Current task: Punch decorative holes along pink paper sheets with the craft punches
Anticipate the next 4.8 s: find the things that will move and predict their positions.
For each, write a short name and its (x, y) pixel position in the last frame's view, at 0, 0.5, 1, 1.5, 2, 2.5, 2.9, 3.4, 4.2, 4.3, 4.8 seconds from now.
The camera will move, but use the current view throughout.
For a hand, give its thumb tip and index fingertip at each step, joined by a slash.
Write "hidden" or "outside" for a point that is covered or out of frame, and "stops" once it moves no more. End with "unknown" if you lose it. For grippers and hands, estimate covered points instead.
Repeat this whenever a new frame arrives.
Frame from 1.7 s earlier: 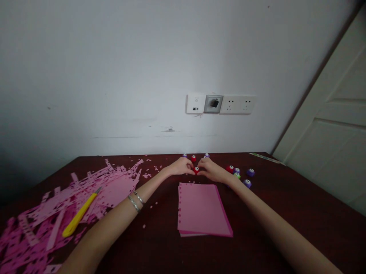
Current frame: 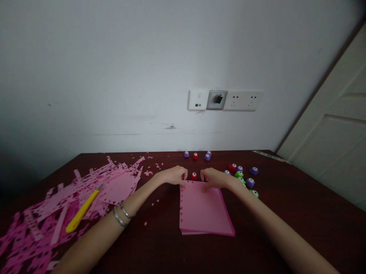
light pink punched paper sheet: (203, 205) (203, 202) (204, 204) (203, 202) (202, 200) stops
left hand: (185, 186)/(184, 182) (184, 181)/(182, 183) (184, 182)/(180, 184) (184, 181)/(181, 182) (183, 178)/(180, 180) (183, 177)/(180, 179) (184, 176)/(179, 178) (195, 166)/(187, 173) (201, 175)/(189, 179) stops
right hand: (205, 190)/(204, 183) (206, 180)/(205, 183) (207, 180)/(208, 184) (207, 180)/(208, 183) (206, 177)/(206, 181) (205, 176)/(205, 179) (203, 175)/(204, 177) (193, 171)/(202, 178) (193, 176)/(201, 180) stops

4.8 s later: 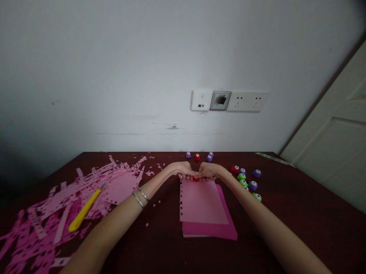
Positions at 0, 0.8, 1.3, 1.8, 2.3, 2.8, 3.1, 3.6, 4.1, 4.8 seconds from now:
left hand: (203, 175)/(192, 181) (202, 209)/(201, 199) (203, 218)/(203, 200) (204, 218)/(203, 200) (196, 172)/(191, 178) (201, 177)/(194, 179) (201, 177)/(193, 181) (197, 178)/(194, 180) stops
right hand: (195, 179)/(203, 181) (199, 180)/(198, 176) (199, 180)/(195, 176) (200, 180)/(195, 175) (200, 173)/(204, 180) (196, 173)/(202, 182) (198, 177)/(203, 183) (199, 178)/(202, 181) (198, 178)/(203, 181) (197, 176)/(206, 183)

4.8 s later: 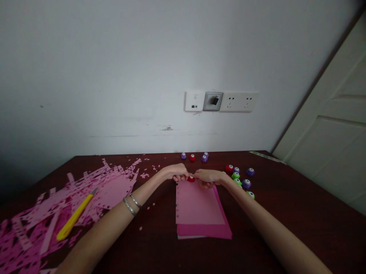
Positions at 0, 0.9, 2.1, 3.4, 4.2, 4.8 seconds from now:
red craft punch: (191, 179) (191, 177) (191, 177) hidden (209, 172) (209, 172)
right hand: (192, 177)/(200, 183) (194, 180)/(191, 177) (194, 180)/(191, 176) unknown

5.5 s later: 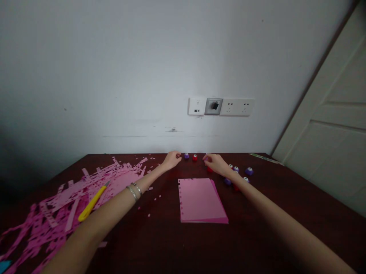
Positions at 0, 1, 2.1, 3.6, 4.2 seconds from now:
purple craft punch: (186, 156) (186, 155) (192, 170) (193, 174) (193, 174)
left hand: (181, 159)/(182, 157) (187, 158)/(187, 158) (191, 173)/(191, 170) (181, 183)/(180, 182) (178, 180)/(176, 183)
right hand: (206, 162)/(203, 161) (191, 159)/(188, 158) (195, 172)/(193, 170) (202, 184)/(202, 179) (204, 179)/(205, 183)

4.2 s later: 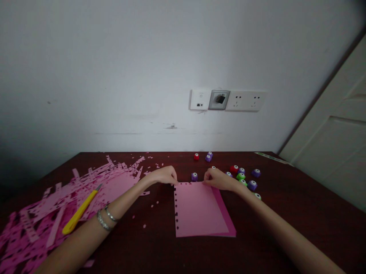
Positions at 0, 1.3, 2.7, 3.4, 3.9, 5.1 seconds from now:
light pink punched paper sheet: (198, 207) (197, 199) (198, 203) stops
left hand: (177, 184)/(176, 186) (177, 179)/(174, 182) (197, 174)/(189, 178) (191, 176)/(191, 178) unknown
right hand: (206, 182)/(207, 187) (205, 176)/(206, 179) (192, 174)/(202, 181) (196, 176)/(200, 179) (194, 175)/(202, 180) (198, 177)/(197, 173)

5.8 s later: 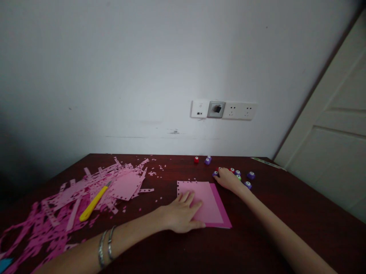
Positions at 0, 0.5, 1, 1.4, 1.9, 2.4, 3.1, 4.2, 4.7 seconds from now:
red craft punch: (196, 161) (196, 161) (196, 161) (197, 159) (196, 159) (198, 162) (197, 177) stops
left hand: (206, 226)/(202, 201) (207, 220)/(203, 195) (191, 163)/(191, 160) (195, 162)/(195, 162) (195, 162)/(195, 162) (195, 165)/(195, 164) (196, 181)/(195, 178) (181, 189)/(180, 183) (180, 183)/(179, 183)
right hand: (215, 175)/(218, 176) (216, 174)/(218, 175) (202, 164)/(200, 159) (199, 162)/(198, 164) (198, 162)/(197, 162) (200, 165)/(198, 164) (201, 180)/(198, 177) (209, 190)/(207, 182) (207, 184)/(205, 182)

